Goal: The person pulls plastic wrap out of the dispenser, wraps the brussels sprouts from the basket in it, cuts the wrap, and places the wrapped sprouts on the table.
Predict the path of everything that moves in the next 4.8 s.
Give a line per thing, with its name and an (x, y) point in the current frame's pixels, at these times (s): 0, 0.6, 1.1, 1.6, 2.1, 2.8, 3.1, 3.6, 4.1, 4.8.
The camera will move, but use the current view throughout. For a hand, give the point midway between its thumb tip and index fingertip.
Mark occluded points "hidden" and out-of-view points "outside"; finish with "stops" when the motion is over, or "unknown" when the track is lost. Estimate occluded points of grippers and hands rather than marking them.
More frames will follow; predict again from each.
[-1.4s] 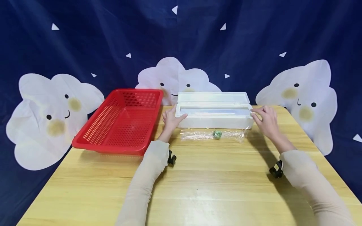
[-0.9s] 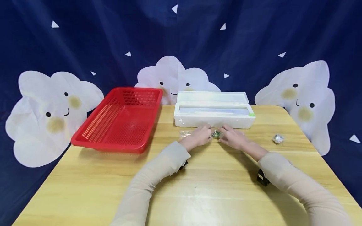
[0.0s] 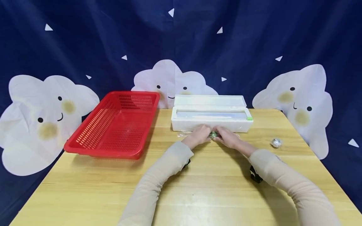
green brussels sprout: (213, 135) (214, 137) (213, 151) (211, 156) (210, 154) (210, 152) (211, 153) (210, 156) (211, 153) (212, 160)
clear plastic wrap sheet: (212, 136) (212, 139) (212, 144) (209, 152) (209, 151) (210, 151) (210, 153) (209, 154) (211, 152) (212, 165)
left hand: (210, 138) (211, 144) (211, 156) (207, 158) (208, 155) (208, 156) (208, 157) (209, 154) (212, 157) (214, 157)
right hand: (213, 135) (214, 139) (213, 151) (210, 153) (210, 149) (211, 153) (211, 155) (211, 154) (213, 151) (215, 164)

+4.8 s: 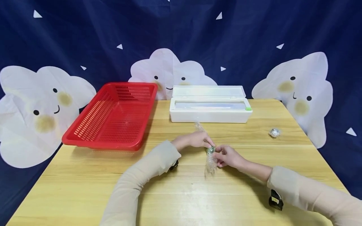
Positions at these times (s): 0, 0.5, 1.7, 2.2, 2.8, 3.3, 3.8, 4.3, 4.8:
clear plastic wrap sheet: (210, 156) (208, 155) (206, 148) (208, 143) (210, 143) (209, 143) (209, 144) (210, 145) (208, 154)
left hand: (213, 148) (214, 139) (212, 137) (210, 137) (209, 138) (209, 148) (206, 141) (210, 139) (209, 150)
right hand: (214, 154) (210, 151) (209, 156) (211, 149) (213, 149) (212, 147) (211, 144) (209, 149) (208, 158)

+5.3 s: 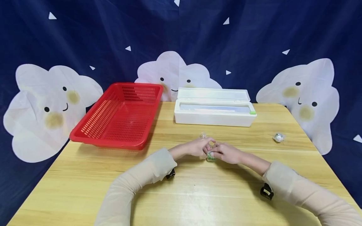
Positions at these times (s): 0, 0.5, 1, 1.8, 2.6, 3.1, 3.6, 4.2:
green brussels sprout: (211, 156) (211, 153) (211, 150) (208, 153) (210, 151) (207, 148) stops
clear plastic wrap sheet: (211, 156) (211, 153) (211, 150) (208, 151) (210, 151) (207, 148) stops
left hand: (210, 151) (213, 148) (212, 144) (207, 143) (213, 143) (210, 141) (210, 140) (208, 148)
right hand: (210, 156) (211, 149) (210, 154) (210, 154) (210, 150) (208, 151) (208, 148) (208, 143)

